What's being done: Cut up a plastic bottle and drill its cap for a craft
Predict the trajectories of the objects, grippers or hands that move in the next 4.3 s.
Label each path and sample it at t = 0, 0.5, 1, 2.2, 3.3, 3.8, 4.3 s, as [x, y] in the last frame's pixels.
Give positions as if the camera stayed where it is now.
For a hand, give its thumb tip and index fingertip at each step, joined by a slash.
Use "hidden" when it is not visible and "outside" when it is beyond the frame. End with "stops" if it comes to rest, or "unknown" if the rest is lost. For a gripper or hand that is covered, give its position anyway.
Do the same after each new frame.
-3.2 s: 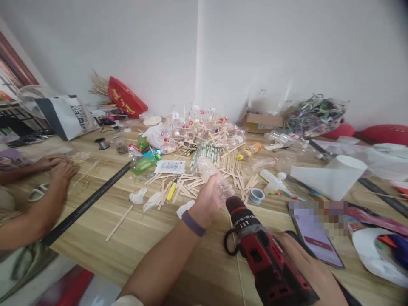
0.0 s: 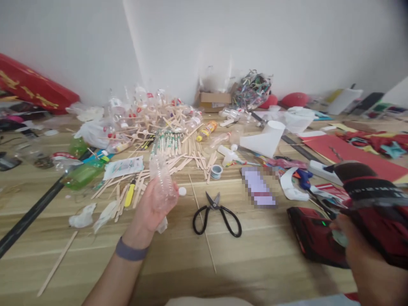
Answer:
clear plastic bottle: [162, 184] [165, 188] [160, 188] [158, 190] stops
black-handled scissors: [215, 212] [215, 212] [215, 212] [243, 203] [205, 206] [206, 204] [202, 199]
left hand: [160, 180]/[170, 177] [157, 187]/[173, 183] [154, 188]/[167, 183] [154, 183]/[164, 184] [158, 186]/[164, 184] [158, 187]/[164, 186] [164, 185]/[165, 186]

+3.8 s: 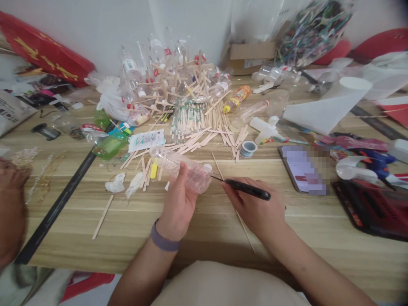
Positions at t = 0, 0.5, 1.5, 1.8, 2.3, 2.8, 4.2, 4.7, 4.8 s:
clear plastic bottle: [182, 168] [183, 167] [187, 166] [186, 168] [189, 167] [184, 166] [188, 167] stops
black-handled scissors: [238, 185] [235, 179] [241, 179] [232, 183] [235, 190] [234, 185] [226, 190] [226, 201] [224, 200]
left hand: [185, 163]/[191, 162] [191, 161]/[192, 162] [190, 165]/[195, 161] [193, 163]/[198, 162] [193, 164]/[203, 163] [192, 164]/[200, 162] [194, 165]/[202, 162] [195, 163]/[207, 168] [197, 165]/[205, 167]
right hand: [224, 182]/[227, 186] [225, 179]/[232, 189] [226, 180]/[231, 194] [225, 183]/[227, 189] [218, 187]/[223, 207] [219, 186]/[223, 203] [219, 192]/[225, 201] [235, 191]/[224, 193] [230, 192]/[223, 194]

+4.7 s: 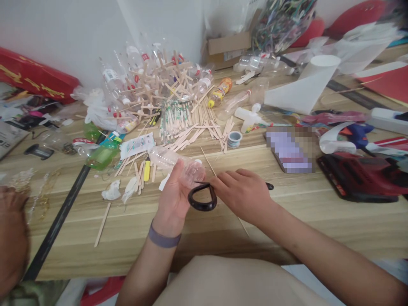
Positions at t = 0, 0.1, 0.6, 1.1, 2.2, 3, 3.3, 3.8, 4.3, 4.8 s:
clear plastic bottle: [177, 166] [176, 165] [172, 163] [167, 159] [171, 163] [170, 164] [171, 163] [170, 163] [169, 161] [172, 164]
black-handled scissors: [209, 190] [209, 190] [215, 191] [214, 188] [215, 185] [216, 181] [215, 190] [213, 191] [212, 180] [221, 178]
left hand: [181, 160]/[192, 163] [183, 161]/[190, 162] [177, 161]/[186, 158] [175, 161]/[182, 156] [175, 159]/[180, 156] [174, 161]/[180, 156] [173, 159]/[180, 156] [180, 161]/[185, 160] [183, 165]/[185, 160] [173, 164]/[183, 156]
right hand: [218, 180]/[211, 184] [214, 182]/[211, 185] [201, 189]/[210, 206] [199, 188]/[207, 207] [202, 185]/[207, 204] [202, 184]/[209, 199] [201, 185]/[205, 207] [226, 180]/[222, 188] [214, 186]/[218, 194] [209, 182]/[212, 191]

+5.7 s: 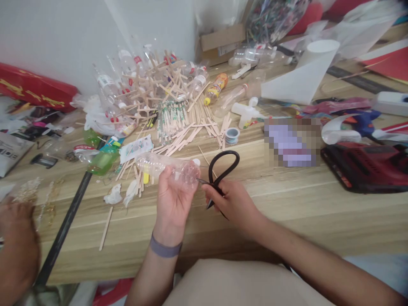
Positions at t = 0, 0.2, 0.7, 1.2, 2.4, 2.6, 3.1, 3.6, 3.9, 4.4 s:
clear plastic bottle: [170, 169] [169, 169] [168, 169] [167, 168] [175, 171] [176, 170] [179, 170] [178, 164] [180, 166] [175, 163]
black-handled scissors: [216, 181] [215, 190] [219, 179] [217, 181] [221, 179] [220, 189] [225, 176] [220, 197] [223, 175] [223, 199]
left hand: [171, 166]/[178, 160] [169, 167]/[175, 161] [169, 166]/[175, 160] [164, 165]/[175, 159] [181, 170]/[187, 163] [182, 171]/[185, 164] [181, 170]/[191, 159] [188, 166]/[193, 162] [185, 167]/[191, 159] [184, 169]/[187, 158]
right hand: [202, 186]/[210, 203] [201, 186]/[204, 208] [206, 182]/[212, 196] [202, 185]/[209, 202] [208, 182]/[219, 196] [204, 181]/[211, 203] [209, 178]/[215, 191] [205, 176]/[210, 199] [209, 177]/[211, 184] [206, 178]/[211, 201]

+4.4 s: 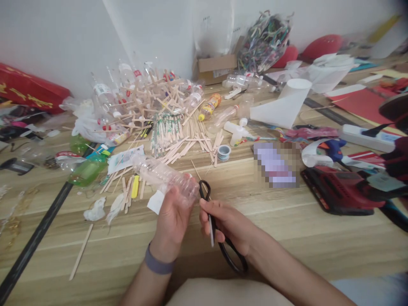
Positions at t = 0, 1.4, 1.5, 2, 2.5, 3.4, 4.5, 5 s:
clear plastic bottle: [168, 178] [174, 183] [175, 184] [177, 186] [176, 184] [174, 184] [171, 181] [170, 176]
black-handled scissors: [214, 221] [216, 193] [217, 195] [218, 207] [218, 205] [214, 191] [211, 196] [208, 209]
left hand: [176, 185]/[180, 174] [170, 182]/[183, 174] [171, 180]/[186, 175] [172, 180]/[186, 181] [175, 178]/[192, 181] [173, 181]/[185, 178] [179, 182]/[183, 177] [180, 181]/[181, 176]
right hand: [198, 199]/[202, 222] [207, 192]/[205, 194] [208, 192]/[209, 198] [220, 191]/[219, 194] [224, 189]/[220, 189] [199, 198]/[207, 215] [202, 197]/[205, 207] [194, 198]/[200, 221]

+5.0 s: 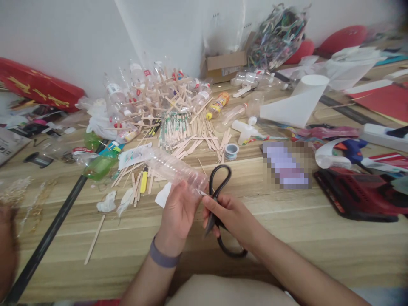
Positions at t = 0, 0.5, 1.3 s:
clear plastic bottle: [178, 172] [176, 174] [184, 179]
black-handled scissors: [215, 206] [215, 221] [221, 220]
left hand: [187, 177]/[188, 173] [188, 177]/[194, 173] [195, 176]/[207, 175]
right hand: [201, 194]/[206, 218] [199, 200]/[203, 225] [215, 200]/[210, 223]

